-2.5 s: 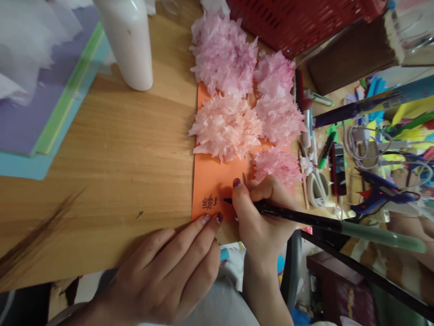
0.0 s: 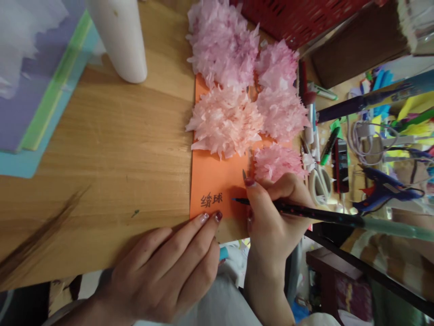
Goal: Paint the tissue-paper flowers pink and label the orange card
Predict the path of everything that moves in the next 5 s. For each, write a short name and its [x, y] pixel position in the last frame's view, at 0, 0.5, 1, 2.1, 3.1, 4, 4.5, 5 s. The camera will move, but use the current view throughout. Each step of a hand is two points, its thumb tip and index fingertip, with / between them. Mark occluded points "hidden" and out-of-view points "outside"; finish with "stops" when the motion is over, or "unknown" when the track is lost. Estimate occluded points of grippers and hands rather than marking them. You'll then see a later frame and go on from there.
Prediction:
black brush pen with green end: [336, 218] [328, 223] [328, 220] [329, 220] [329, 224] [335, 226] [334, 219] [316, 218]
left hand: [214, 262]/[217, 240] [214, 257]/[216, 240] [215, 256]/[216, 238] [218, 256]/[217, 239] [214, 253]/[214, 238] [214, 256]/[216, 237] stops
right hand: [249, 180]/[268, 216] [244, 180]/[259, 212] [248, 178]/[262, 211] [246, 180]/[261, 214] [245, 183]/[261, 215] [248, 182]/[264, 217] [251, 180]/[269, 217] [229, 180]/[249, 214]

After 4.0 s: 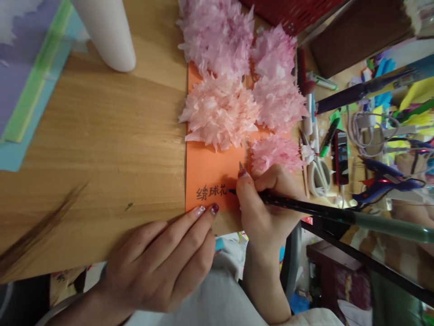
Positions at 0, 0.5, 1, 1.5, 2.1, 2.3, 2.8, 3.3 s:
black brush pen with green end: [332, 214] [331, 206] [312, 206] [315, 205] [341, 223] [300, 196] [396, 324] outside
teal pen cap: [219, 244] [219, 244] [219, 245] [219, 244] [221, 245] [220, 246] [211, 254] outside
left hand: [210, 248]/[213, 230] [211, 248]/[213, 230] [212, 249]/[213, 230] [208, 250]/[212, 230] [214, 247]/[214, 231] [213, 246]/[213, 233] [205, 261]/[213, 246] outside/[254, 322]
right hand: [244, 173]/[260, 208] [247, 171]/[266, 207] [225, 172]/[245, 205] [226, 170]/[249, 204] [256, 169]/[269, 208] [233, 167]/[250, 199] [351, 268]/[309, 259] unknown

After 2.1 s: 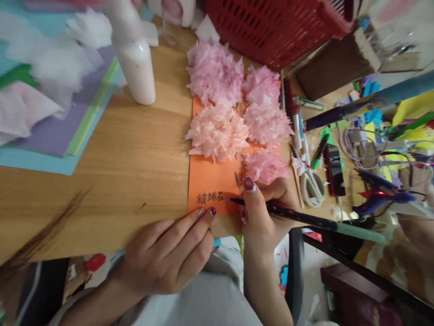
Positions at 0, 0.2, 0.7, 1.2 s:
black brush pen with green end: [309, 219] [281, 199] [356, 304] outside
teal pen cap: [217, 242] [217, 242] [208, 247] [249, 311]
left hand: [211, 243]/[212, 230] [210, 242]/[211, 232] [203, 252]/[210, 241] [241, 322]/[242, 304]
right hand: [245, 177]/[257, 209] [227, 175]/[241, 202] [312, 251]/[288, 251] outside

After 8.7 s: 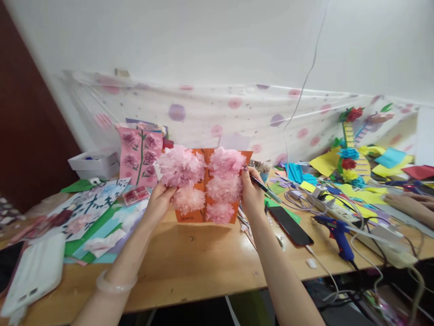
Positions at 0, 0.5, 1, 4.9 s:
black brush pen with green end: [264, 189] [277, 187] [260, 196] [263, 258]
orange card with pink tissue flowers: [206, 188] [206, 195] [207, 209] [203, 241]
left hand: [180, 187]/[176, 182] [180, 184]/[177, 184] [183, 183]/[182, 186] [162, 234]/[164, 229]
right hand: [244, 169]/[237, 175] [260, 165]/[248, 167] [241, 180]/[237, 183] [246, 251]/[243, 255]

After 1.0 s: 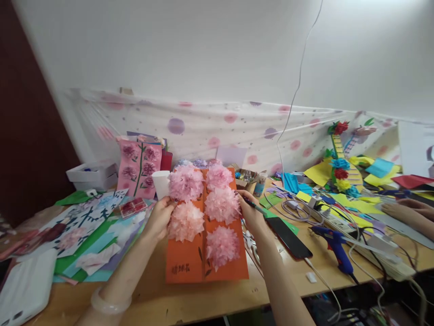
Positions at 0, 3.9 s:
black brush pen with green end: [256, 206] [262, 272]
orange card with pink tissue flowers: [205, 220] [200, 255]
left hand: [180, 195]/[180, 197] [159, 248]/[160, 243]
right hand: [237, 191]/[233, 194] [244, 265]/[241, 269]

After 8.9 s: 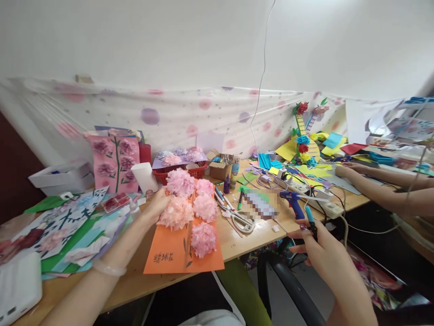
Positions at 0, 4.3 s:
black brush pen with green end: [315, 233] [152, 116]
teal pen cap: [309, 215] [146, 111]
right hand: [299, 231]/[294, 224] [144, 120]/[146, 120]

